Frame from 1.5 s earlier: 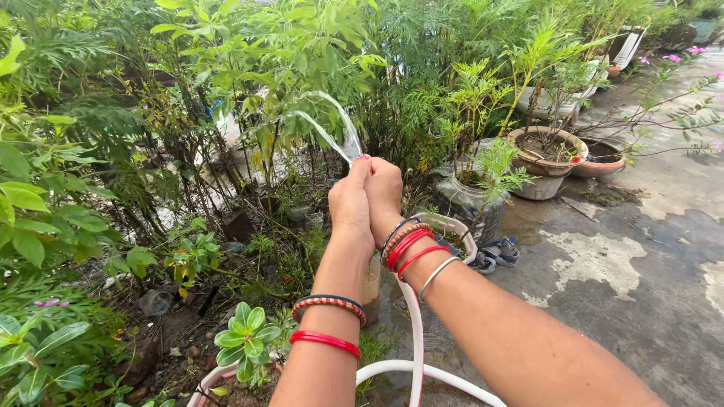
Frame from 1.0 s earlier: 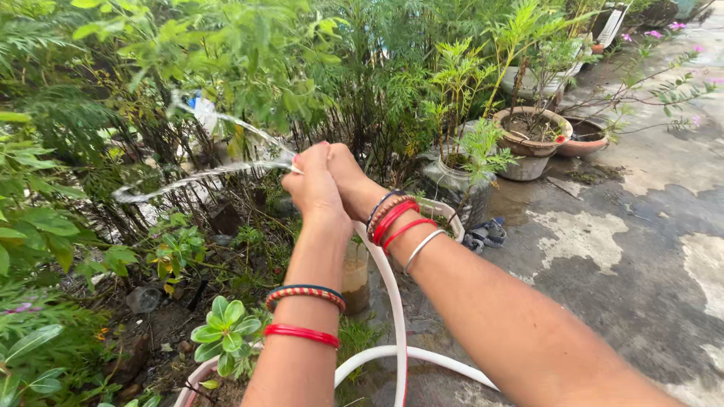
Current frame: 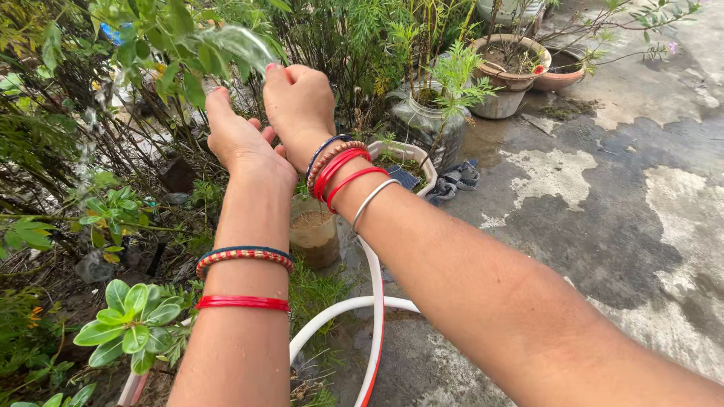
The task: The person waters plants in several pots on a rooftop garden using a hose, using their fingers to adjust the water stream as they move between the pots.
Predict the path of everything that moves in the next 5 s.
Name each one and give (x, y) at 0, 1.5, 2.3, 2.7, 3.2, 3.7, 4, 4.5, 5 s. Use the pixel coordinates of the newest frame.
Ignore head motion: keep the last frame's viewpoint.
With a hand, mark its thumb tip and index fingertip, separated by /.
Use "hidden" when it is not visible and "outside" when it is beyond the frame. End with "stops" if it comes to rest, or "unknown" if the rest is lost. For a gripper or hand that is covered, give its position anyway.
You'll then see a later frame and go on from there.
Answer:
white garden hose with red stripe: (378, 292) (370, 282) (370, 272) stops
left hand: (218, 89)/(239, 109) (169, 60)/(220, 74) (182, 97)/(217, 112) (184, 103)/(216, 116) (187, 102)/(218, 114) (191, 103)/(221, 112) (182, 101)/(212, 114) (141, 67)/(176, 72) (126, 67)/(161, 77)
right hand: (272, 69)/(272, 98) (262, 53)/(262, 86) (292, 59)/(292, 80) (293, 56)/(293, 81) (290, 55)/(290, 81) (295, 52)/(297, 79) (249, 74)/(260, 93) (260, 66)/(266, 92) (238, 98)/(254, 116)

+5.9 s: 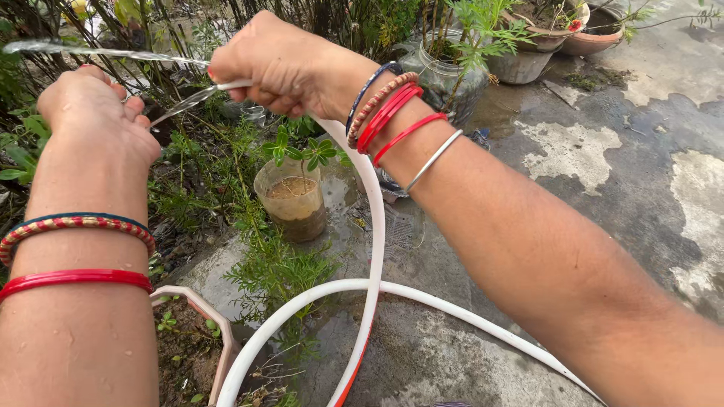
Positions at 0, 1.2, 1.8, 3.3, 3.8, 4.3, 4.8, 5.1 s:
white garden hose with red stripe: (378, 243) (359, 248) (432, 258) (464, 250) (426, 229) (417, 234) (417, 227) (406, 230)
left hand: (87, 77)/(102, 76) (121, 96)/(132, 91) (176, 101)/(180, 105) (260, 97)/(264, 100) (260, 93)/(267, 96) (258, 87)/(262, 87) (262, 79)/(268, 80) (260, 75)/(265, 74)
right hand: (217, 77)/(248, 97) outside/(233, 33) (334, 116)/(347, 123) (446, 66)/(455, 78) (421, 29)/(424, 45) (396, 26)/(400, 43) (360, 32)/(366, 44) (339, 38)/(343, 53)

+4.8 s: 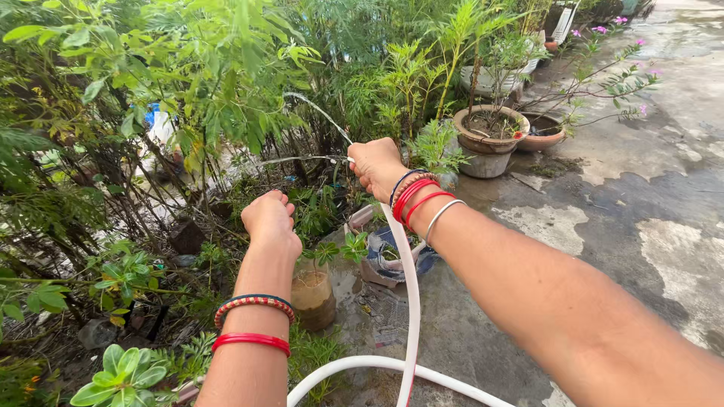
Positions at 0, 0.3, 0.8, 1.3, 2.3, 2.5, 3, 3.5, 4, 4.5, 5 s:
white garden hose with red stripe: (414, 305) (404, 308) (395, 301) (393, 297) (404, 297) (406, 297) (406, 297) (381, 306) (383, 303) (387, 295) (390, 296)
left hand: (277, 192)/(281, 192) (276, 189)/(280, 188) (270, 190)/(275, 190) (270, 193)/(277, 192) (274, 196)/(279, 195) (276, 197)/(281, 196) (273, 199)/(278, 198) (261, 209)/(265, 206) (257, 210)/(262, 207) (263, 206)/(268, 203) (265, 203)/(272, 201)
right hand: (351, 153)/(356, 162) (336, 159)/(339, 169) (329, 148)/(330, 165) (329, 156)/(323, 167) (328, 170)/(329, 184) (327, 173)/(330, 186) (326, 175)/(327, 187) (273, 182)/(276, 194) (271, 189)/(275, 202) (329, 145)/(324, 153) (311, 158)/(308, 169)

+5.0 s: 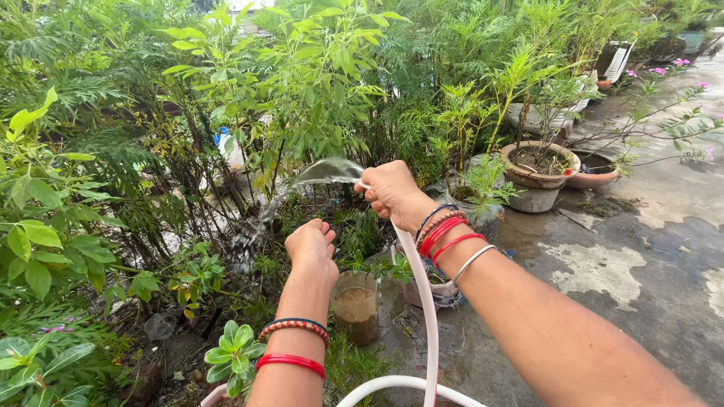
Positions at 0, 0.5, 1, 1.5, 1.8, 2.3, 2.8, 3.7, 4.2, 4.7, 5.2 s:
white garden hose with red stripe: (430, 319) (438, 316) (424, 327) (446, 319) (434, 325) (444, 318) (439, 323) (435, 325) (418, 318) stops
left hand: (317, 219)/(322, 218) (319, 219)/(324, 219) (343, 194)/(352, 192) (345, 205)/(350, 203) (345, 206)/(353, 204) (340, 210)/(345, 209) (337, 212)/(344, 211) (338, 211)/(346, 210) (331, 186)/(353, 191) (342, 184)/(359, 192) (378, 179)/(386, 192)
right hand: (363, 180)/(360, 190) (403, 163)/(396, 172) (357, 182)/(354, 193) (395, 178)/(394, 184) (351, 200)/(350, 210) (405, 174)/(401, 180) (376, 180)/(375, 190) (353, 199)/(353, 208) (338, 187)/(340, 201) (350, 159)/(341, 177) (390, 154)/(387, 165)

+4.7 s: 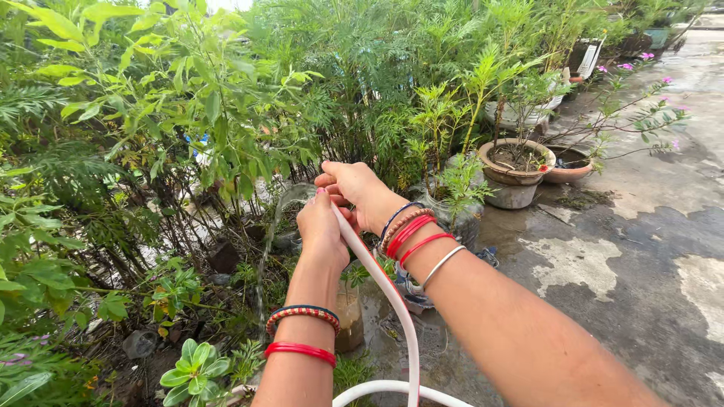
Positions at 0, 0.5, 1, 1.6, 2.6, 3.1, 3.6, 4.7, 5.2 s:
left hand: (321, 190)/(338, 198) (356, 184)/(364, 196) (375, 190)/(378, 200) (336, 197)/(347, 205) (350, 194)/(360, 205) (387, 194)/(388, 206) (327, 204)/(336, 210) (350, 200)/(359, 209) (342, 205)/(351, 211)
right hand: (327, 165)/(319, 183) (367, 158)/(365, 169) (395, 158)/(401, 163) (418, 152)/(426, 156) (412, 160)/(416, 167) (414, 161)/(419, 168) (414, 164)/(422, 171) (398, 182)/(406, 187) (395, 186)/(401, 190)

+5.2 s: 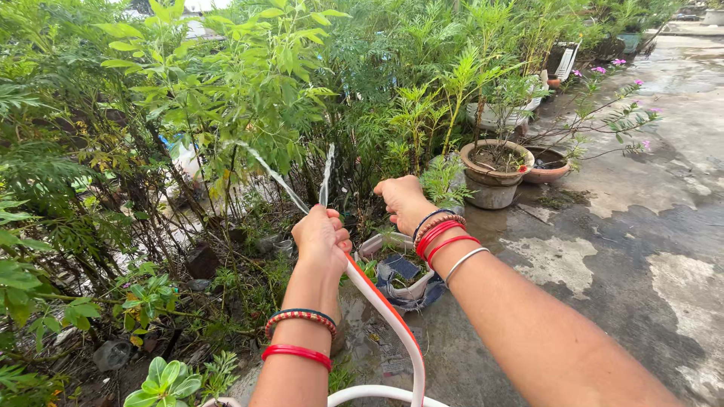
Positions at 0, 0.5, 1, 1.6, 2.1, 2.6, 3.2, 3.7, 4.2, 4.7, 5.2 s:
white garden hose with red stripe: (396, 323) (390, 324) (379, 321) (387, 324) (389, 322) (388, 323) (381, 323) (385, 325) (385, 305) (382, 301) (390, 297)
left hand: (322, 207)/(331, 214) (323, 201)/(333, 213) (283, 213)/(295, 220) (338, 194)/(347, 206) (304, 204)/(316, 211) (335, 193)/(343, 207) (333, 194)/(341, 206) (329, 198)/(335, 207) (318, 190)/(334, 199) (312, 188)/(326, 193) (281, 187)/(322, 183)
right hand: (376, 188)/(382, 192) (370, 190)/(377, 195) (369, 192)/(374, 195) (368, 187)/(372, 192) (368, 188)/(373, 192) (362, 189)/(367, 195) (361, 189)/(366, 195) (365, 186)/(369, 192) (346, 188)/(348, 196) (319, 189)/(321, 217) (322, 177)/(321, 204)

